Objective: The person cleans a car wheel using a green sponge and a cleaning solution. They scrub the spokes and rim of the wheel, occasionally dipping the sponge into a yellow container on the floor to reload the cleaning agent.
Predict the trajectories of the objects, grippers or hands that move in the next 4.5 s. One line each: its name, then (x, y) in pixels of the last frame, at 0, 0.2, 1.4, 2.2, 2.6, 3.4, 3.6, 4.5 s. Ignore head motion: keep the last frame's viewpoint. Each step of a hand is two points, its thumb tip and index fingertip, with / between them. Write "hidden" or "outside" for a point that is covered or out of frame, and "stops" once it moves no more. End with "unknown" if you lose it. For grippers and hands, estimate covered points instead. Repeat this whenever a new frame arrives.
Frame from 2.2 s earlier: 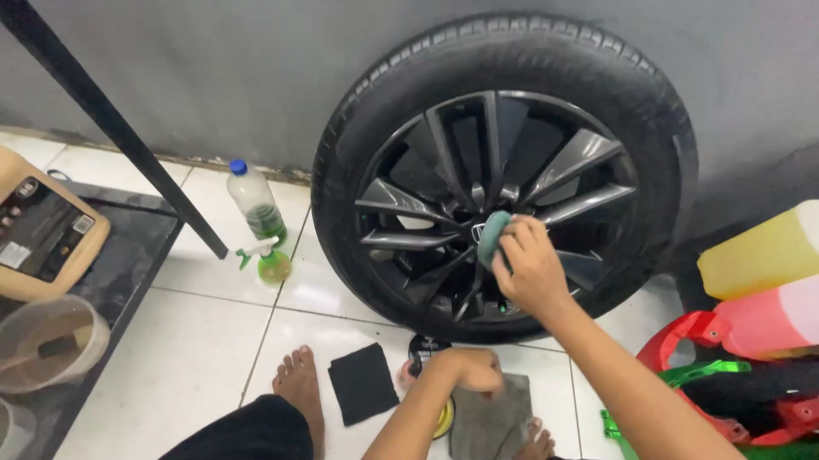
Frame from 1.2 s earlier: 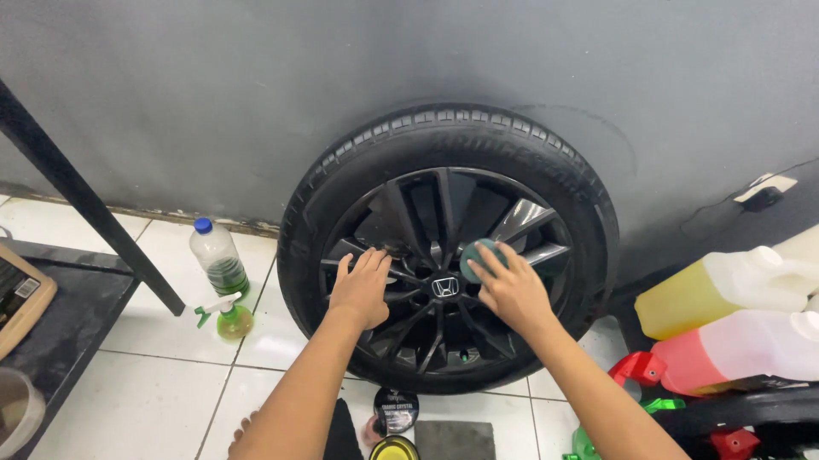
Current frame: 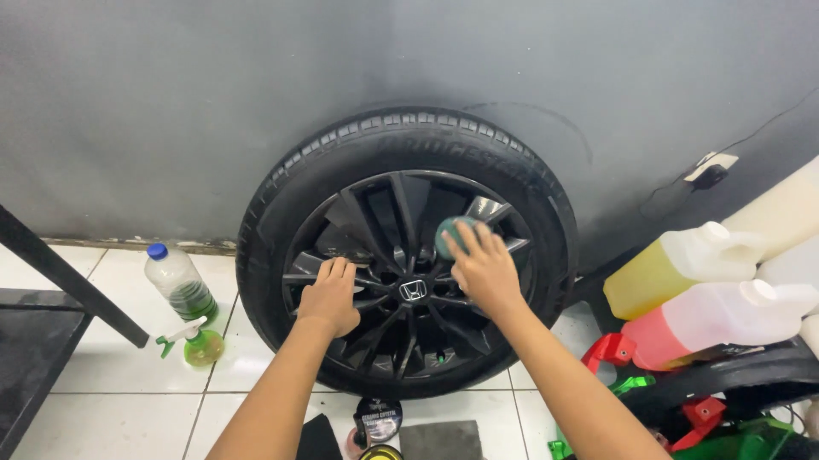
round green sponge: (457, 238) (441, 269) (459, 242) (497, 221) (519, 229) (518, 251) (474, 270) (471, 276)
right hand: (460, 262)/(446, 237) (449, 295)/(430, 276) (463, 264)/(449, 243) (494, 246)/(492, 216) (513, 247)/(510, 223) (500, 272)/(503, 242) (468, 295)/(460, 267) (463, 295)/(457, 269)

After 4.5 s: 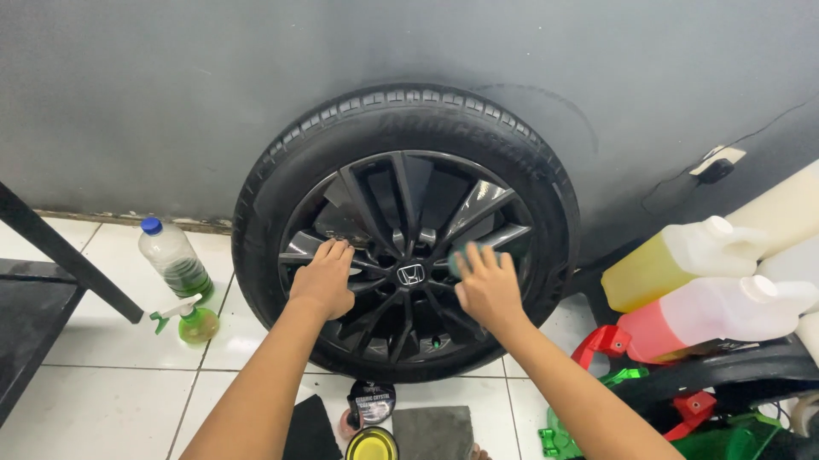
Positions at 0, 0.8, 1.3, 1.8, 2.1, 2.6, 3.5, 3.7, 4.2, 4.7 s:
round green sponge: (471, 263) (451, 238) (467, 218) (464, 233) (482, 209) (457, 239) (460, 223) (449, 248) (470, 224) (474, 230)
right hand: (463, 282)/(457, 257) (441, 255)/(436, 242) (459, 236)/(454, 214) (460, 259)/(443, 233) (480, 237)/(467, 207) (454, 265)/(437, 242) (452, 238)/(442, 221) (437, 260)/(431, 251) (461, 242)/(448, 220) (469, 256)/(457, 226)

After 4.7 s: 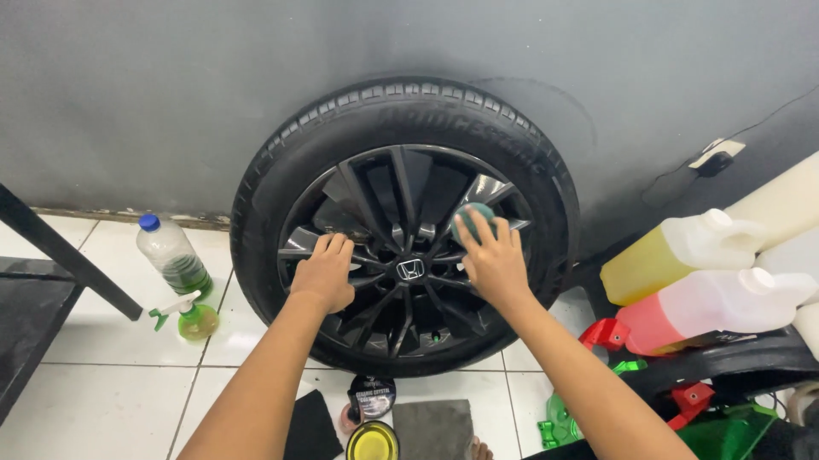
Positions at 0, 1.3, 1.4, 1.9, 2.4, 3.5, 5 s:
round green sponge: (475, 225) (511, 237) (501, 242) (480, 259) (514, 248) (482, 254) (465, 283)
left hand: (339, 283)/(351, 248) (335, 283)/(350, 247) (338, 285)/(351, 247) (348, 299)/(368, 252) (349, 300)/(366, 252) (344, 301)/(367, 250) (340, 298)/(366, 250)
right hand: (471, 250)/(458, 221) (504, 257)/(511, 227) (488, 265)/(497, 232) (462, 273)/(483, 248) (497, 259)/(518, 239) (476, 275)/(476, 250) (455, 301)/(459, 275)

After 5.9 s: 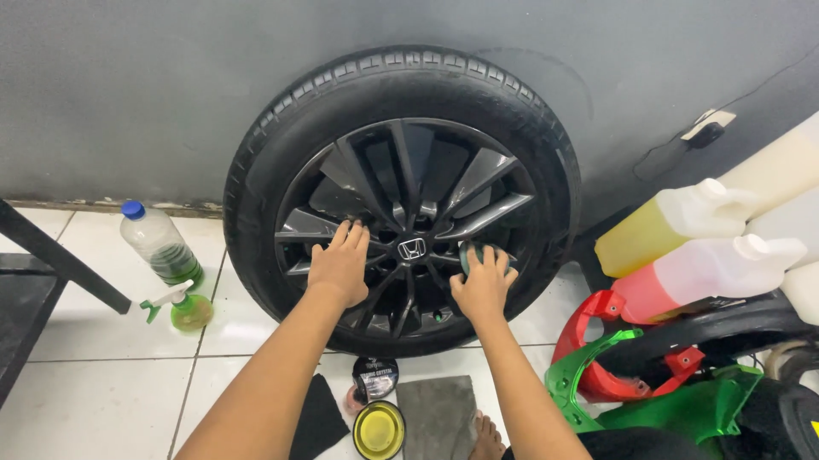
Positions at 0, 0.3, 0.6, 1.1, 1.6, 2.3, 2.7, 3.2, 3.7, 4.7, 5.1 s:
round green sponge: (477, 259) (489, 260) (489, 260) (487, 261) (467, 271) (482, 272) (485, 270) (439, 273) (448, 273) (501, 278) (499, 283)
right hand: (463, 279)/(469, 252) (493, 275)/(480, 254) (498, 280)/(487, 246) (488, 281)/(481, 248) (468, 298)/(462, 259) (473, 292)/(483, 262) (474, 284)/(482, 260) (443, 292)/(428, 267) (450, 291)/(434, 266) (496, 292)/(495, 267) (485, 292)/(496, 277)

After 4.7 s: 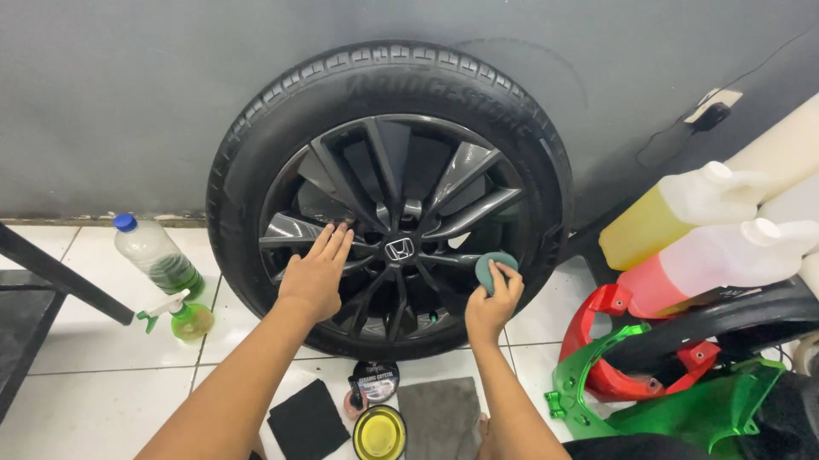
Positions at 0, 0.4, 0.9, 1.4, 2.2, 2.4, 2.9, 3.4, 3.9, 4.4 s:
round green sponge: (495, 273) (493, 279) (448, 288) (441, 288) (459, 301) (426, 283) (449, 294) (446, 286) (440, 287) (448, 297)
left hand: (321, 292)/(349, 236) (325, 291)/(350, 235) (323, 291)/(351, 235) (330, 293)/(352, 234) (329, 293)/(352, 234) (327, 294)/(351, 234) (329, 295)/(352, 233) (325, 326)/(355, 291) (327, 331)/(364, 295) (330, 340)/(362, 307)
right hand: (491, 289)/(489, 263) (481, 289)/(490, 273) (442, 301)/(444, 282) (441, 298)/(434, 279) (450, 313)/(452, 298) (422, 298)/(419, 273) (442, 307)/(447, 288) (442, 299)/(439, 275) (442, 306)/(431, 279) (449, 315)/(439, 287)

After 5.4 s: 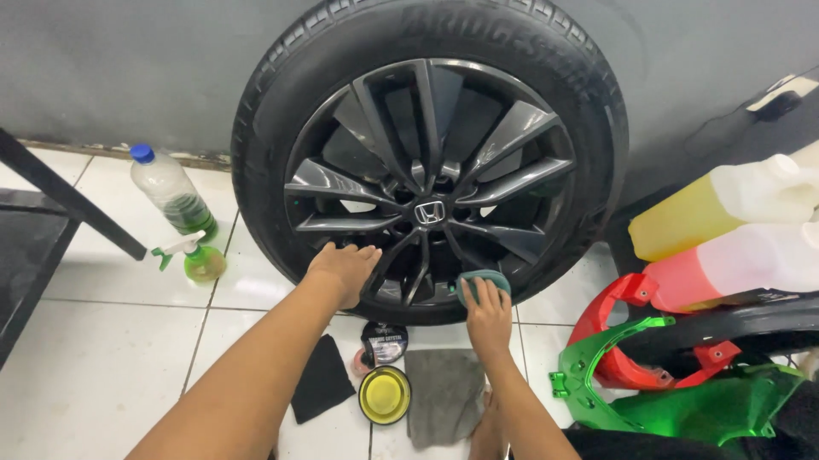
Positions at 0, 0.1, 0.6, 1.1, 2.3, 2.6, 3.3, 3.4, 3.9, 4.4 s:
round green sponge: (482, 287) (489, 299) (478, 305) (451, 291) (439, 292) (440, 273) (429, 290) (430, 278) (425, 267) (431, 269)
left hand: (342, 284)/(375, 256) (350, 280)/(367, 259) (393, 287)/(374, 246) (384, 292)/(371, 254) stops
right hand: (474, 299)/(463, 282) (482, 310)/(473, 293) (471, 318)/(467, 300) (448, 310)/(447, 291) (430, 308)/(443, 282) (436, 291)/(443, 259) (430, 308)/(412, 286) (430, 295)/(416, 271) (427, 284)/(417, 268) (436, 292)/(420, 273)

